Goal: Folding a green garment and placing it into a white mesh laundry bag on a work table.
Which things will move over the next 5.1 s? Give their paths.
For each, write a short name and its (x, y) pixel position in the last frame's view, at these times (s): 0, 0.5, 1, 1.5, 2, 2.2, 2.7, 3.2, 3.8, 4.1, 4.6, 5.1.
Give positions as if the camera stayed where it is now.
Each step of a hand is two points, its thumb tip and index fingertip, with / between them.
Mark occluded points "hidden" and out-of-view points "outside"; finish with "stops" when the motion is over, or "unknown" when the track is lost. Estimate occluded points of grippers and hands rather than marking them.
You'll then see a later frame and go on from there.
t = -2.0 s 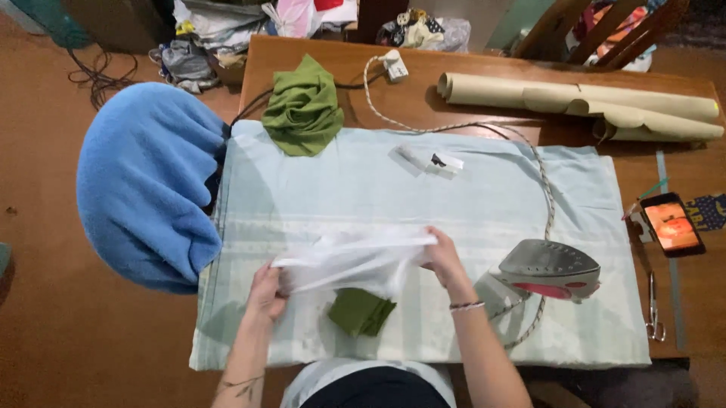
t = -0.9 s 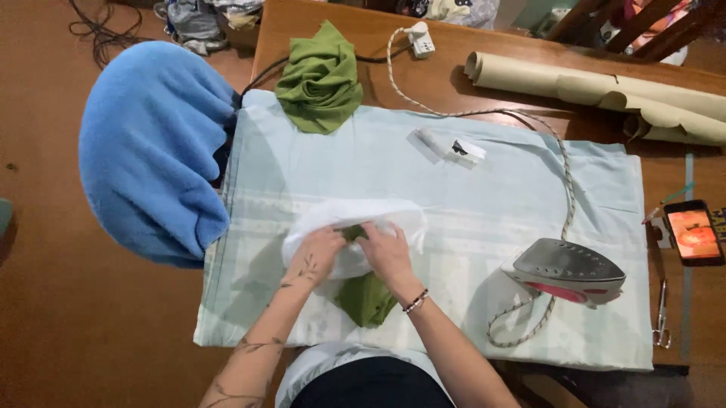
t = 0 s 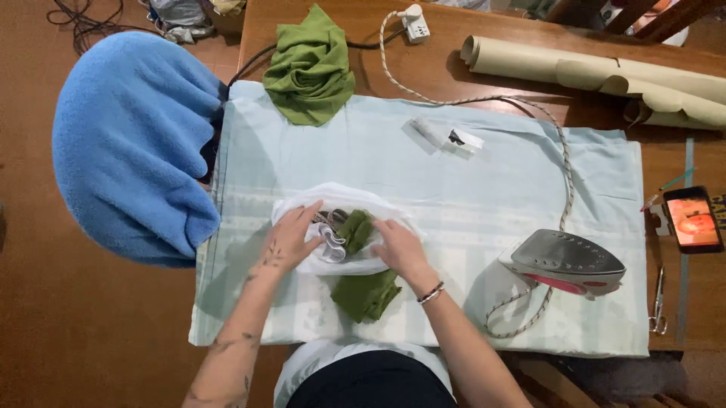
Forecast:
white plastic bag: (344, 229) (347, 233) (351, 233) (352, 229) (354, 230) (362, 225) (348, 173) stops
small green fabric scrap: (355, 231) (376, 232) (447, 196) (439, 192) (433, 218) (441, 245) (419, 253) (389, 253) (383, 273) (379, 261) (388, 259) (383, 163)
left hand: (322, 241)/(322, 207) (325, 284)/(329, 279) (335, 284)/(338, 281) (344, 298)/(346, 291) (329, 280)/(328, 222) (328, 245)/(326, 228) (394, 255)/(385, 234) (384, 270)/(386, 263) (381, 279)/(379, 267) (343, 264)/(344, 247) (412, 319)/(386, 258) (332, 237)/(321, 221)
right hand: (373, 250)/(371, 221) (382, 231)/(377, 224) (441, 209)/(453, 204) (434, 222)/(430, 212) (460, 209)/(459, 200) (456, 225)/(456, 213) (432, 242)/(431, 233) (388, 261)/(391, 250) (413, 261)/(400, 258) (431, 255)/(421, 251) (389, 262)/(381, 256) (386, 185)/(407, 171)

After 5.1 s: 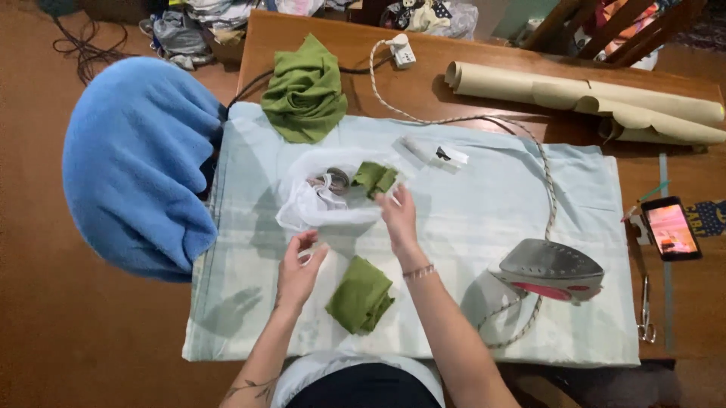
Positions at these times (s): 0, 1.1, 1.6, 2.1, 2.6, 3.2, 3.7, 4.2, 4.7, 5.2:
white plastic bag: (338, 188) (339, 181) (342, 187) (345, 189) (349, 200) (377, 286) (392, 328) (374, 249) (364, 315) (358, 303)
folded green fabric: (360, 295) (370, 211) (335, 177) (333, 176) hidden hidden hidden hidden hidden hidden
left hand: (326, 249)/(316, 235) (322, 212)/(303, 211) (322, 214)/(304, 214) (292, 208)/(288, 207) (359, 240)/(355, 213) (371, 262)/(359, 219) (368, 324)/(369, 326) (340, 240)/(355, 231) (354, 297)/(352, 298) (362, 298)/(366, 295)
right hand: (377, 199)/(398, 186) (370, 203)/(378, 198) (335, 165)/(345, 173) (398, 178)/(407, 170) (354, 213)/(331, 221) (325, 383)/(344, 380) (528, 224)/(520, 246) (419, 259)/(408, 263) (373, 276)/(365, 268) (375, 293)/(374, 286)

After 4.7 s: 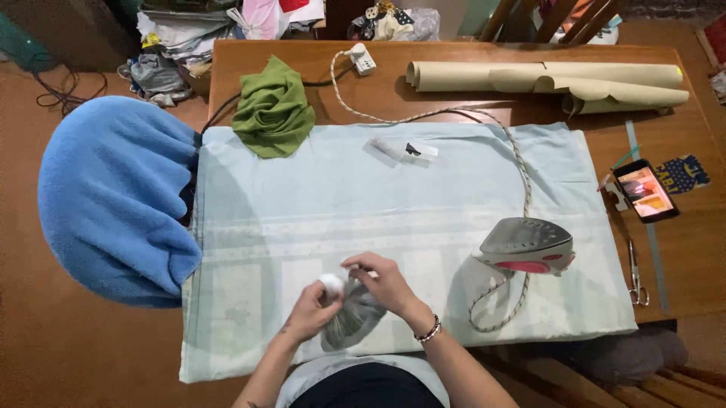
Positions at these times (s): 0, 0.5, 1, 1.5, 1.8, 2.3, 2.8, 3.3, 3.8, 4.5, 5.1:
white plastic bag: (352, 314) (344, 303) (339, 285) (326, 278) stops
small clear plastic pin box: (382, 151) (382, 151) (382, 151) (382, 151) (381, 153) (379, 156) (355, 155) (349, 166) (364, 211) (393, 247) (373, 256)
left hand: (340, 297)/(337, 298) (345, 296)/(349, 293) (327, 285)/(333, 276) (371, 181)/(375, 166) (382, 160)/(393, 145) (380, 165)/(386, 148) (364, 158)/(359, 141) (357, 170)/(351, 154) (376, 221)/(376, 205) (409, 263)/(411, 247) (383, 261)/(383, 246)
right hand: (352, 272)/(343, 266) (357, 289)/(354, 282) (345, 289)/(355, 285) (395, 179)/(404, 173) (392, 168)/(402, 162) (399, 148)/(398, 144) (373, 166)/(372, 160) (370, 195)/(366, 198) (491, 312)/(490, 308) (516, 346)/(522, 344) (403, 171)/(407, 145)

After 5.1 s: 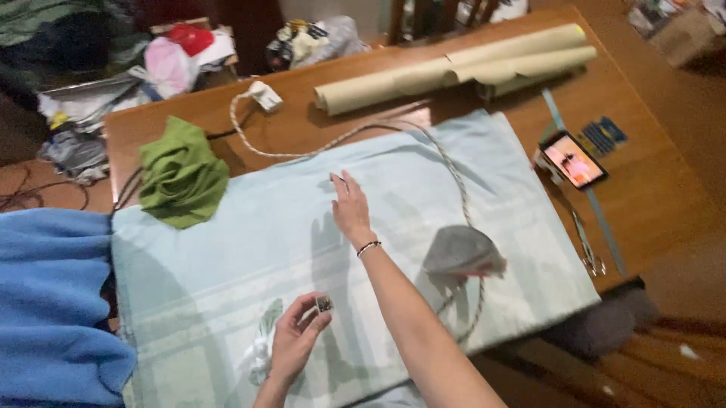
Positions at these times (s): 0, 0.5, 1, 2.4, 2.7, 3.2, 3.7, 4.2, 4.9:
small clear plastic pin box: (323, 304) (300, 274) (289, 289) (320, 318) (305, 349) stops
clear box cover with black label: (332, 186) (322, 193) (291, 273) hidden hidden hidden hidden hidden hidden
black extension cord with white socket: (267, 97) (267, 97) (267, 97) (267, 97) (267, 97) (267, 97) (267, 97) (270, 100) (275, 109)
left hand: (326, 315)/(324, 298) (306, 282)/(299, 266) (293, 303)/(291, 279) (336, 320)/(328, 299) (325, 353)/(316, 331) (322, 383)/(323, 382) (319, 276)/(317, 283) (271, 106)/(266, 100) (268, 110)/(263, 107)
right hand: (338, 203)/(334, 176) (321, 198)/(326, 191) (293, 291)/(297, 258) (392, 358)/(394, 328) (421, 353)/(425, 328) (345, 349)/(346, 324) (324, 245)/(324, 239) (277, 122)/(285, 107) (266, 112)/(270, 100)

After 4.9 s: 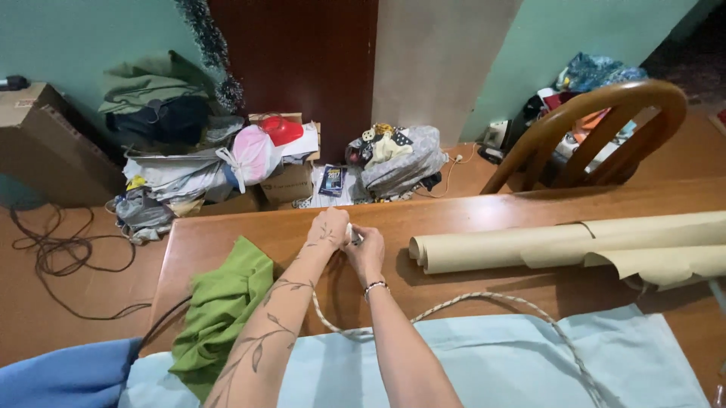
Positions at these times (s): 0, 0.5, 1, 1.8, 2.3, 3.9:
left hand: (346, 235)/(341, 231) (329, 230)/(323, 225) outside outside outside outside

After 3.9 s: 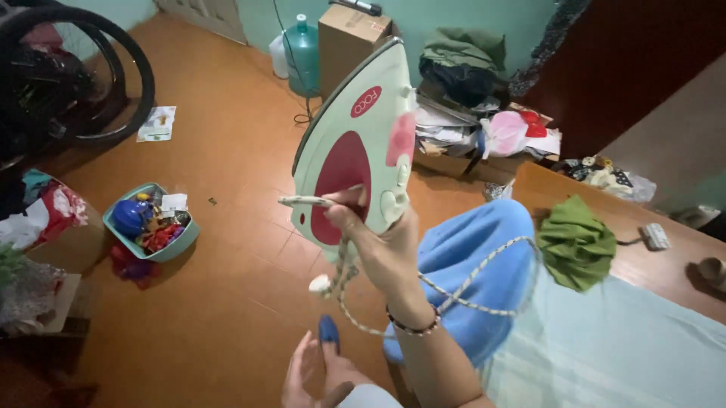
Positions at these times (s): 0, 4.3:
white and pink iron with cord: (354, 153) (510, 109)
black extension cord with white socket: (655, 236) (630, 196)
left hand: (352, 381)/(311, 334) (408, 175)/(410, 181)
right hand: (332, 204)/(333, 199) (581, 160)/(584, 162)

